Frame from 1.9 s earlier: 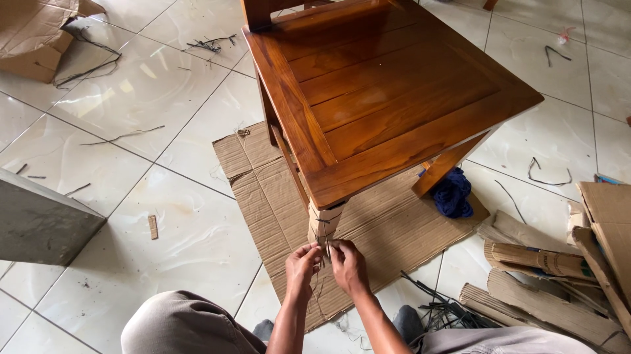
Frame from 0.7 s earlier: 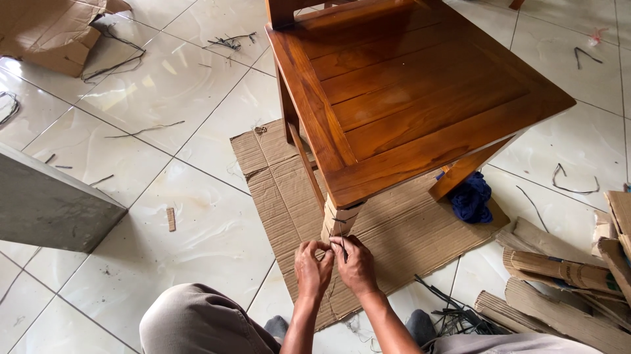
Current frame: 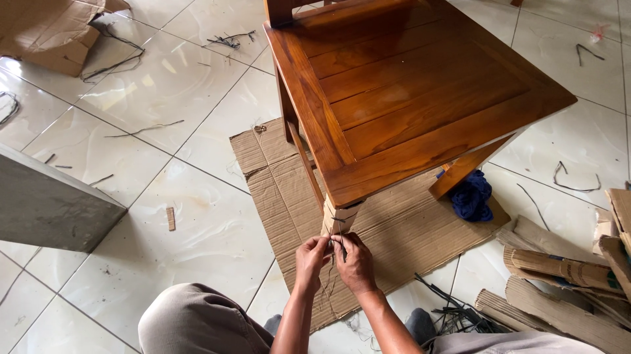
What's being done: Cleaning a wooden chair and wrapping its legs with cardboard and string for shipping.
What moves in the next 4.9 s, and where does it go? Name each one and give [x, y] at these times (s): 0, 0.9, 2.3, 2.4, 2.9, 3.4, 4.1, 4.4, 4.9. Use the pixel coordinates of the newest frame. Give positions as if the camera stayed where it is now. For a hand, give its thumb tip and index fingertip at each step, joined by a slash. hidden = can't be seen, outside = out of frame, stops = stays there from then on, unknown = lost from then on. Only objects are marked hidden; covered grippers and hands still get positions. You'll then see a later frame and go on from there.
left hand: [325, 237]/[330, 241] [326, 237]/[330, 240] [326, 239]/[329, 241] [326, 239]/[330, 241] [321, 231]/[324, 234] [321, 224]/[325, 229] [332, 237]/[330, 233] [338, 249]/[336, 248] [371, 279]/[367, 279]
right hand: [335, 245]/[333, 238] [335, 244]/[333, 237] [334, 243]/[335, 239] [334, 242]/[336, 240] [342, 239]/[341, 238] [338, 251]/[338, 248] [348, 268]/[348, 265] [372, 277]/[372, 278] [415, 294]/[422, 292]

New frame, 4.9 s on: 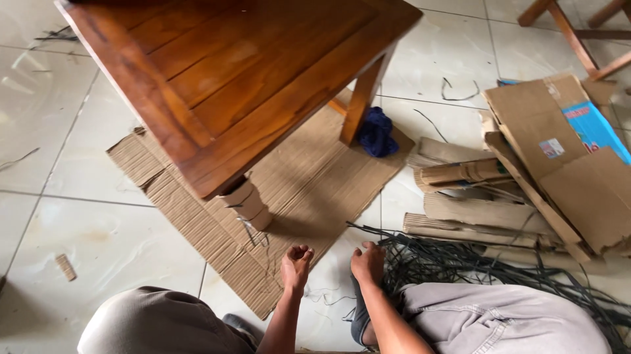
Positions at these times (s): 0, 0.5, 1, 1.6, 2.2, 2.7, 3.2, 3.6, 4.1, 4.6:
thin tying string: hidden [323, 260] [319, 253] [308, 257] [294, 248] [289, 257] [285, 198] [273, 214] [266, 214] [265, 237]
left hand: [310, 251]/[307, 252] [324, 255]/[319, 253] [314, 239]/[327, 254] [302, 238]/[311, 242] [296, 258]/[299, 265] [277, 258]/[278, 257] [239, 210]/[244, 204] [240, 196]/[249, 197] [242, 223]/[242, 217] [256, 235]/[257, 237]
right hand: [357, 250]/[363, 245] [370, 254]/[374, 248] [324, 265]/[320, 250] [323, 265]/[327, 265] [293, 251]/[292, 256] [297, 236]/[297, 239] [294, 203]/[295, 204] [279, 203]/[280, 206] [277, 206]/[284, 212] [276, 239]/[276, 240]

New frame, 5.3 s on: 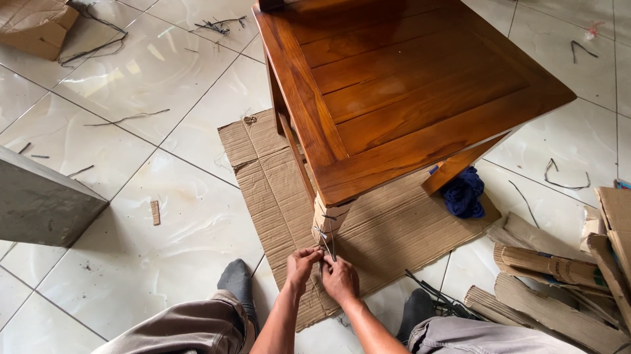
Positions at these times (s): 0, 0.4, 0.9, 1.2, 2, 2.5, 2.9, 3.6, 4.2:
left hand: [321, 253]/[322, 253] [318, 256]/[319, 255] [313, 255]/[313, 248] [314, 247]/[312, 250] [315, 244]/[319, 245] [315, 248]/[317, 245] [312, 250]/[313, 246] [309, 237]/[310, 237] [307, 236]/[305, 237]
right hand: [325, 263]/[325, 260] [319, 248]/[319, 251] [321, 249]/[321, 248] [322, 251]/[318, 244] [321, 248]/[322, 246] [320, 249]/[321, 245] [319, 251]/[318, 247] [324, 250]/[327, 249] [326, 257]/[325, 254]

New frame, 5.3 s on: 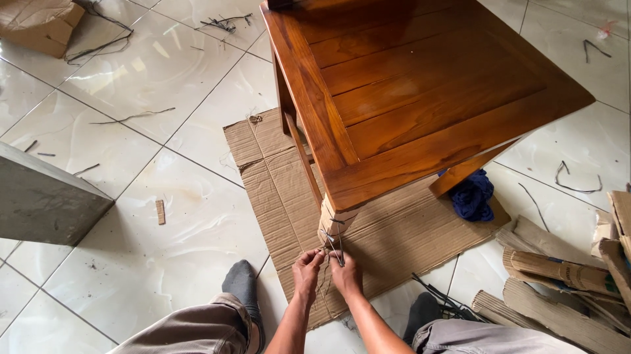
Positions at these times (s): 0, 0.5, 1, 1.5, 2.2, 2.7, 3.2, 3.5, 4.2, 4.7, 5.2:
right hand: [331, 256]/[327, 258] [328, 248]/[325, 254] [330, 253]/[326, 245] stops

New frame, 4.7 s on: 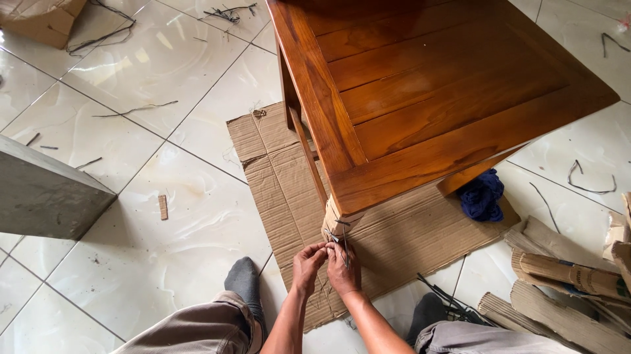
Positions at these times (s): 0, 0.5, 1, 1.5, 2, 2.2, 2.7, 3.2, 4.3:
left hand: [324, 251]/[327, 245] [324, 250]/[325, 244] [322, 248]/[325, 246] [322, 250]/[325, 248] [320, 251]/[325, 247] [325, 251]/[327, 246] [324, 247]/[325, 248] [316, 237]/[317, 242] [315, 234]/[316, 239]
right hand: [329, 251]/[326, 246] [329, 250]/[330, 246] [328, 252]/[328, 246] [328, 252]/[326, 247] [328, 250]/[328, 247] [329, 250]/[328, 247] [329, 252]/[328, 248] [337, 256]/[342, 253] [331, 258]/[332, 252]

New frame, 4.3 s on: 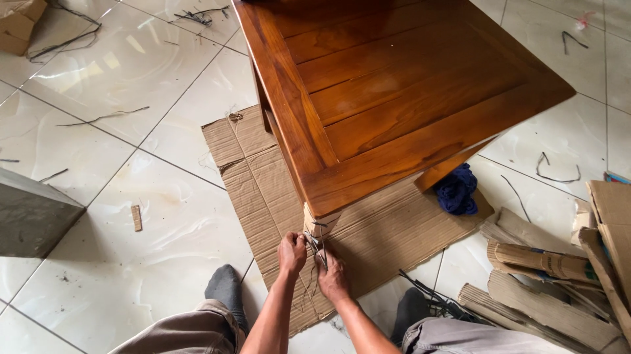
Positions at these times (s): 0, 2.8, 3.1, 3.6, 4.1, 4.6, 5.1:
dark blue cloth: [456, 191] [456, 202] [452, 236] [486, 270] stops
thin tying string: [311, 246] hidden hidden hidden [327, 274] stops
left hand: [300, 235]/[302, 240] [382, 284]/[396, 278] [378, 294]/[373, 289] [344, 257]/[345, 257] [267, 170]/[269, 172] [282, 65]/[294, 91] [313, 50]/[304, 66]
right hand: [316, 258]/[318, 253] [447, 228]/[445, 223] [457, 258]/[460, 258] [446, 222]/[452, 234] [440, 182]/[425, 184] [406, 175]/[401, 174] [436, 119]/[440, 121]

